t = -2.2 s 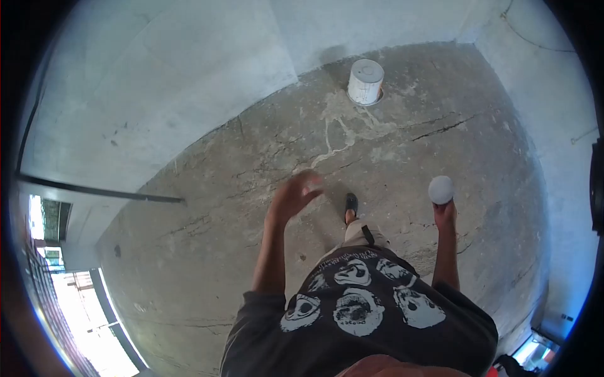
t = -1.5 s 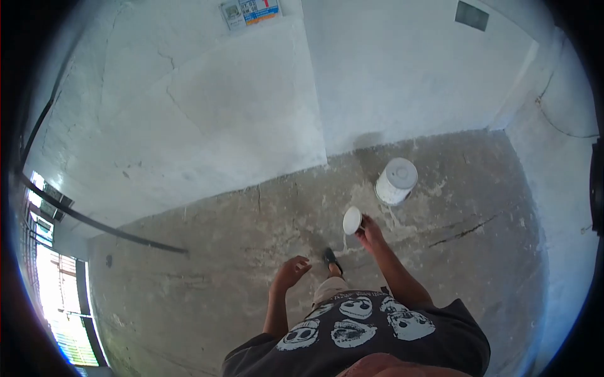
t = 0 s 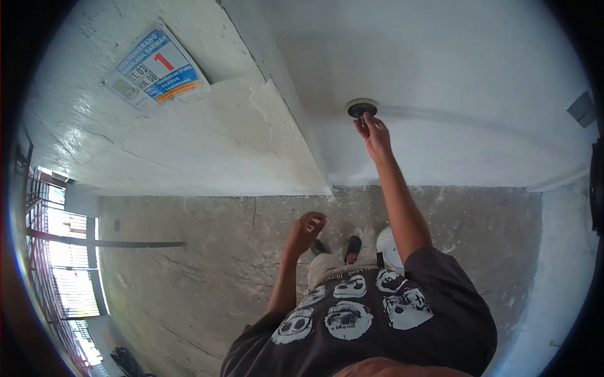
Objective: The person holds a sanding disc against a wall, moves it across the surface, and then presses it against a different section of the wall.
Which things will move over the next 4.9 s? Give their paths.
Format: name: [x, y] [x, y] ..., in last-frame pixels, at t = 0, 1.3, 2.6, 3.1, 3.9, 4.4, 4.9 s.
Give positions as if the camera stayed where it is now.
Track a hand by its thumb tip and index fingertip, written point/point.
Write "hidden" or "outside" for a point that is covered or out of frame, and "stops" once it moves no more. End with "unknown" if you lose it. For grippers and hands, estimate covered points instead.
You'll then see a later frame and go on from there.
round sanding disc with black backing: [361, 109] [407, 57] [364, 59] [354, 85] [371, 16] [387, 46] [412, 65]
left hand: [324, 222]/[323, 217] [368, 119]/[360, 89] [336, 152]/[322, 125] [337, 160]/[325, 135] [345, 103]/[337, 74] [345, 106]/[339, 79] [349, 110]/[344, 85]
right hand: [365, 115]/[364, 118] [400, 67]/[410, 57] [360, 76]/[363, 61] [352, 98]/[354, 82] [368, 34]/[376, 14] [382, 58]/[396, 45] [405, 74]/[420, 66]

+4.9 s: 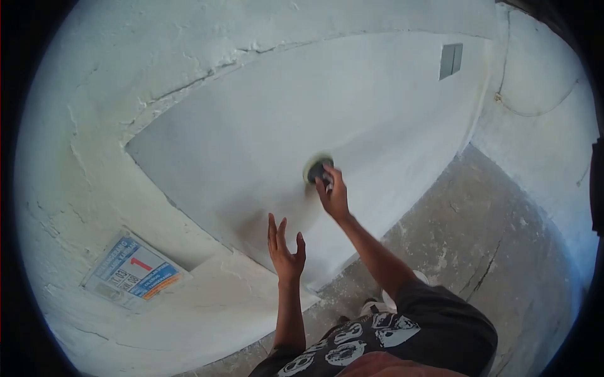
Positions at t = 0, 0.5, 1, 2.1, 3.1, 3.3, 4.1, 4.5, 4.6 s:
round sanding disc with black backing: [319, 170] [327, 183] [327, 183] [301, 193] [283, 172] [297, 212] [276, 218] [287, 232] [290, 234]
right hand: [318, 180]/[324, 166] [325, 190]/[334, 179] [326, 189]/[335, 178] [304, 204]/[309, 190] [286, 187]/[286, 173] [299, 225]/[298, 213] [282, 221]/[278, 224] [292, 237]/[288, 239] [292, 239]/[292, 243]

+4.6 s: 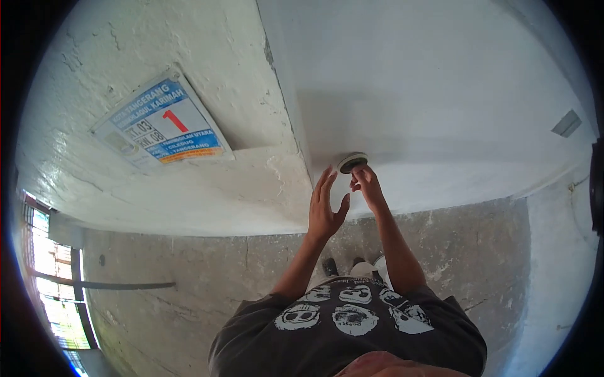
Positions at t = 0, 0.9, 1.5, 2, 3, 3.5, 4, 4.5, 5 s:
round sanding disc with black backing: [352, 163] [311, 166] [312, 176] [324, 210] outside outside outside outside outside
left hand: [347, 196]/[334, 173] [336, 237]/[317, 224] [340, 234]/[321, 222] [298, 272]/[274, 268] outside outside outside outside outside
right hand: [352, 169]/[348, 173] [320, 167]/[315, 159] [321, 172]/[315, 170] [329, 205]/[325, 203] [235, 372]/[235, 369] outside outside outside outside

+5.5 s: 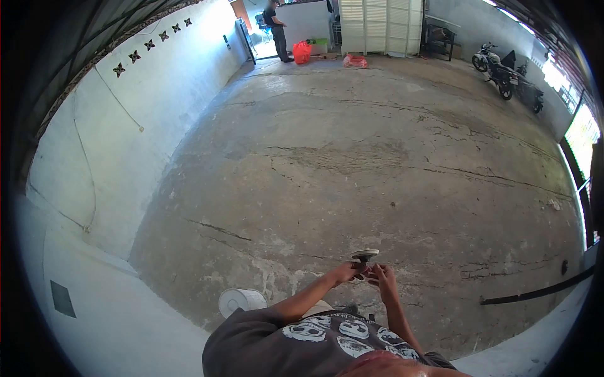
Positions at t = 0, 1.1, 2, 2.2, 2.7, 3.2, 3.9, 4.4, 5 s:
round sanding disc with black backing: [365, 254] [302, 218] [271, 156] [266, 151] [262, 146] [227, 149] [206, 150] [190, 147] [171, 152]
left hand: [367, 268]/[369, 271] [299, 231]/[301, 228] [278, 161]/[282, 161] [273, 152]/[277, 154] [263, 149]/[270, 149] [230, 151]/[237, 150] [209, 150]/[214, 149] [193, 147]/[199, 150] [171, 150]/[178, 153]
right hand: [377, 266]/[373, 266] [302, 230]/[306, 225] [281, 162]/[277, 170] [277, 154]/[274, 161] [269, 146]/[268, 153] [233, 146]/[232, 153] [210, 146]/[212, 150] [194, 141]/[194, 141] [174, 150]/[176, 154]

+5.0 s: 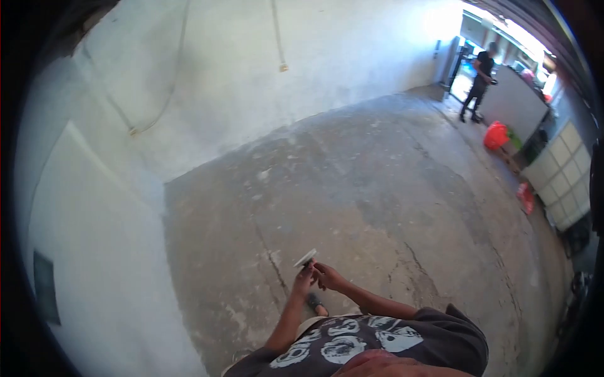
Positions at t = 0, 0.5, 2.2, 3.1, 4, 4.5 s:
round sanding disc with black backing: [306, 258] [391, 249] [328, 141] [254, 44] stops
left hand: [308, 266]/[316, 266] [301, 204]/[304, 209] [244, 93]/[246, 99] [245, 61]/[247, 65] [251, 58]/[252, 63] [249, 59]/[251, 62]
right hand: [313, 268]/[310, 271] [384, 257]/[387, 258] [322, 147]/[326, 147] [256, 45]/[254, 48] [250, 43]/[252, 46] [250, 44]/[253, 47]

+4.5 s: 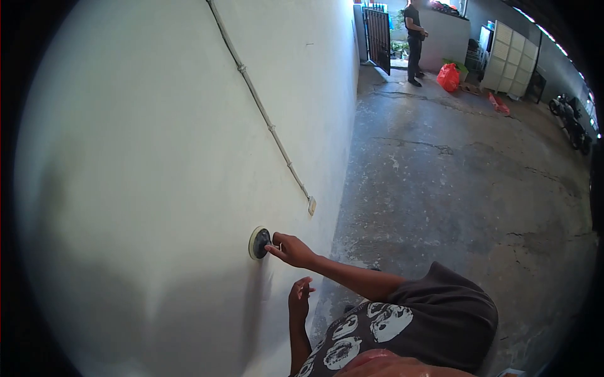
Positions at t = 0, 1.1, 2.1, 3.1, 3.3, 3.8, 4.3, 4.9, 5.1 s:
round sanding disc with black backing: [260, 243] [272, 227] [274, 228] [279, 227] [271, 233] [281, 226] [272, 234] [277, 227] [266, 234]
left hand: [306, 282]/[308, 279] [303, 285]/[305, 280] [343, 284]/[356, 283] [342, 292]/[356, 286] [345, 295]/[359, 286] [336, 299]/[351, 283] [327, 293]/[347, 281] [284, 295]/[294, 286] [288, 297]/[295, 287]
right hand: [266, 248]/[277, 246] [277, 230]/[283, 235] [279, 231]/[285, 235] [282, 231]/[287, 233] [278, 237]/[282, 239] [285, 229]/[288, 233] [275, 235]/[281, 237] [280, 232]/[287, 231] [274, 239]/[281, 237]

